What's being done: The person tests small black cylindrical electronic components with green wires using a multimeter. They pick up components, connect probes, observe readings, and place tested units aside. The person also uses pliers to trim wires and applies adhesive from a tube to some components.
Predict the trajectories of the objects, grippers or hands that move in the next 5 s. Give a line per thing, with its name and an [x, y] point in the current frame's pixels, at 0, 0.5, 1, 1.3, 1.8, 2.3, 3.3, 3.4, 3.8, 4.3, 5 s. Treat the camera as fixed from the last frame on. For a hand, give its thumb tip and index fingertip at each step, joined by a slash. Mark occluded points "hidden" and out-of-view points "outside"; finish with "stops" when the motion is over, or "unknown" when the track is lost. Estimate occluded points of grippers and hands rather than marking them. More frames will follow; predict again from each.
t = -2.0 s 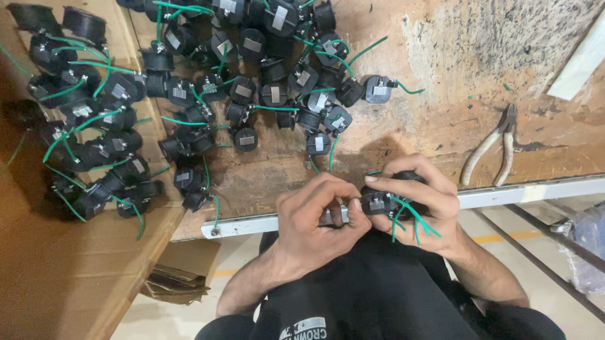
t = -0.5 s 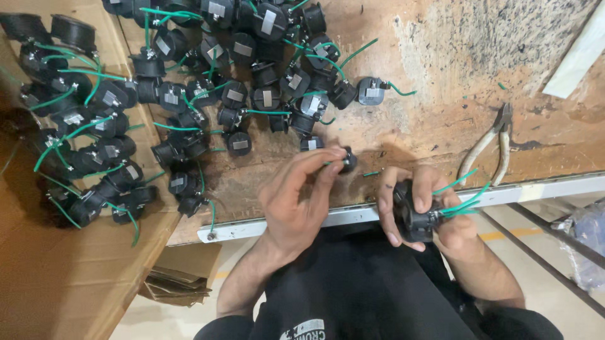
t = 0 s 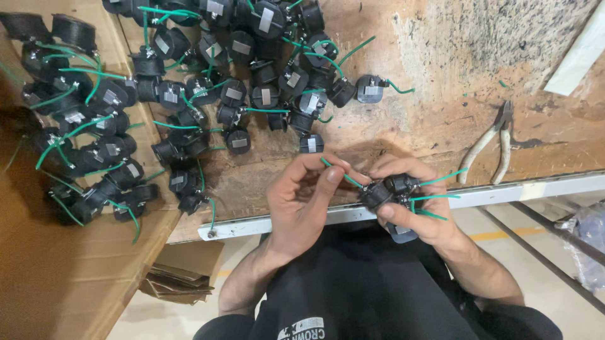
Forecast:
bunch of black components with green wires: [399, 206] [405, 200] [407, 186] [402, 182] [400, 178] [408, 178] stops
black component with green wire: [375, 195] [407, 200] [413, 187] [406, 181] hidden hidden hidden hidden hidden hidden hidden
black component with green wire: [311, 144] [316, 146] [353, 166] [356, 179] [377, 174] [387, 176] [388, 174] [388, 174] [385, 173] stops
black component with green wire: [301, 122] [301, 122] [301, 122] [301, 122] [305, 121] [317, 152] [377, 133] [378, 136] [369, 116] hidden hidden
black component with green wire: [312, 102] [312, 102] [312, 102] [312, 102] [312, 102] [312, 102] [312, 102] [312, 102] [312, 102] [312, 102] [321, 117]
left hand: [335, 173]/[344, 164] [335, 148]/[304, 141] [360, 176]/[343, 148] [370, 187]/[354, 154] [342, 172]/[297, 121] [333, 161]/[308, 142] [400, 151]/[396, 121] [396, 151]/[399, 122] [385, 128]/[379, 104] outside [327, 134]/[311, 108]
right hand: [381, 210]/[380, 176] [435, 183]/[390, 165] [417, 156]/[377, 146] [416, 152]/[375, 137] [420, 150]/[382, 140] [432, 147]/[393, 138] [430, 146]/[387, 146] [430, 145]/[384, 148] [432, 145]/[390, 138] [426, 147]/[386, 136] [430, 146]/[393, 137]

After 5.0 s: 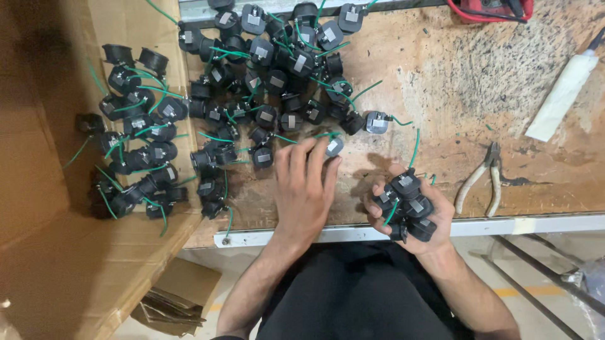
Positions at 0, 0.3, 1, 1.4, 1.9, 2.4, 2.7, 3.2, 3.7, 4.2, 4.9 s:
black component with green wire: [333, 146] [335, 147] [354, 166] [364, 185] [371, 188] [382, 179] [385, 175] [385, 170] [388, 169] [392, 168] [395, 167]
black component with green wire: hidden hidden [318, 140] [327, 128] [327, 128] [327, 128] [333, 149] [342, 155] [357, 176] [374, 184] [376, 184]
black component with green wire: hidden hidden [337, 111] [337, 111] [337, 111] [337, 111] [337, 111] [337, 111] [337, 111] [337, 111] [347, 133]
left hand: [337, 162]/[325, 137] [337, 161]/[327, 134] [355, 178]/[338, 155] [384, 196]/[362, 162] [391, 201]/[371, 165] [331, 157]/[322, 122] [339, 163]/[326, 137] [333, 172]/[332, 147] [366, 189]/[353, 160] [358, 163]/[361, 146] [348, 157]/[352, 126]
right hand: [430, 180]/[396, 170] [431, 180]/[397, 169] [431, 181]/[395, 170] [427, 182]/[393, 168] [424, 183]/[390, 169] [427, 177]/[395, 163] [431, 176]/[398, 159] [432, 174]/[398, 156] [434, 175]/[399, 155] [436, 173]/[398, 150] [439, 173]/[404, 150]

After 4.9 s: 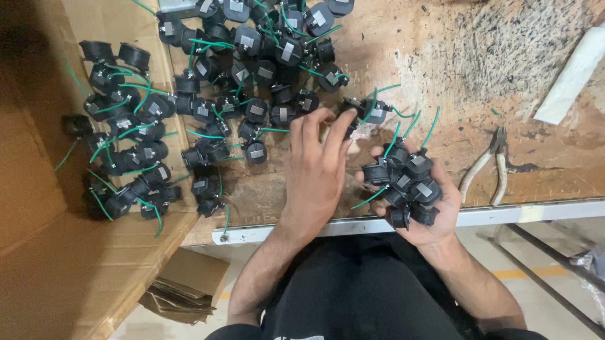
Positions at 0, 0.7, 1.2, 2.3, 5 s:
black component with green wire: [344, 123] [344, 151] [350, 176] [339, 184] [258, 166]
left hand: [346, 147]/[349, 115] [346, 170]/[336, 147] [353, 194]/[345, 168] [330, 190]/[343, 179] [262, 160]/[266, 141]

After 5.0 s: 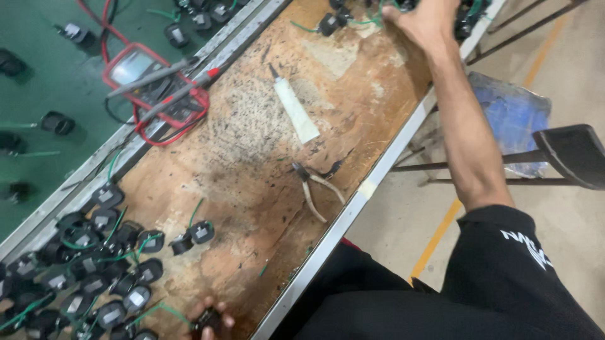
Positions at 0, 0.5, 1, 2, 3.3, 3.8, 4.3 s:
white-handled cutting pliers: [314, 185] [317, 181] [295, 313] [300, 315] [307, 310] [301, 302] [300, 311]
black component with green wire: [208, 322] [252, 297] [250, 294] [268, 299] [271, 297] [274, 296] [258, 298]
left hand: [207, 313]/[198, 294] [260, 305]/[237, 279] [254, 308]/[237, 280] [269, 309]/[270, 293] [272, 308]/[273, 292] [264, 310]/[268, 290] [258, 314]/[261, 277]

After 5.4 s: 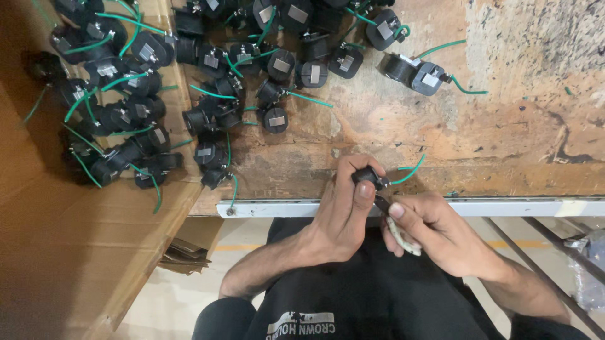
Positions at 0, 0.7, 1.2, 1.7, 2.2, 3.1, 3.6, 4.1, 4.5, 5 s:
white-handled cutting pliers: [395, 225] [477, 146] stops
black component with green wire: [368, 179] [385, 182] [384, 178] [380, 177] [390, 176] [432, 173] hidden hidden hidden hidden
left hand: [366, 187]/[374, 169] [363, 169]/[390, 163] [391, 190]/[382, 164] [388, 188]/[380, 166] [389, 191]/[386, 157] [395, 209]/[407, 198] [366, 193]/[372, 184] [353, 184]/[357, 177] [344, 177]/[344, 167] [353, 169]/[284, 118]
right hand: [395, 209]/[397, 242] [404, 195]/[425, 157] [392, 192]/[400, 168] [393, 190]/[401, 167] [394, 194]/[408, 167] [434, 193]/[435, 159] unknown

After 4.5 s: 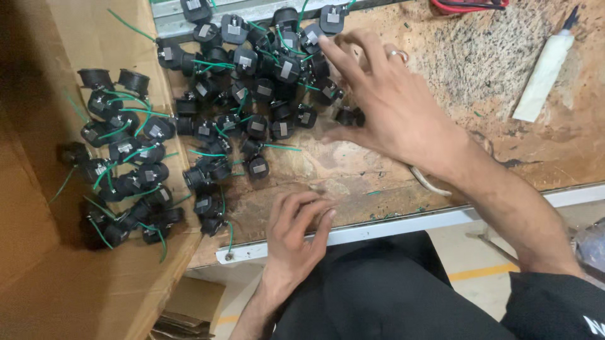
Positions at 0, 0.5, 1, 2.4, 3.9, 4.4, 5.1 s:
black component with green wire: hidden hidden [360, 160] [360, 160] [370, 206] [369, 212] [366, 223]
black component with green wire: [368, 121] [368, 121] [374, 117] [367, 220] [394, 213] [397, 216] [393, 220]
left hand: [330, 212]/[327, 202] [336, 204]/[268, 167] [338, 190]/[298, 149] [368, 238]/[359, 205] [361, 221]/[355, 200] [358, 227]/[355, 216] [346, 237]/[359, 230]
right hand: [327, 137]/[324, 35] [352, 177]/[343, 104] [382, 150]/[388, 117] [377, 236]/[374, 196] [372, 233]/[369, 189] [371, 233]/[372, 204] [374, 240]/[364, 213]

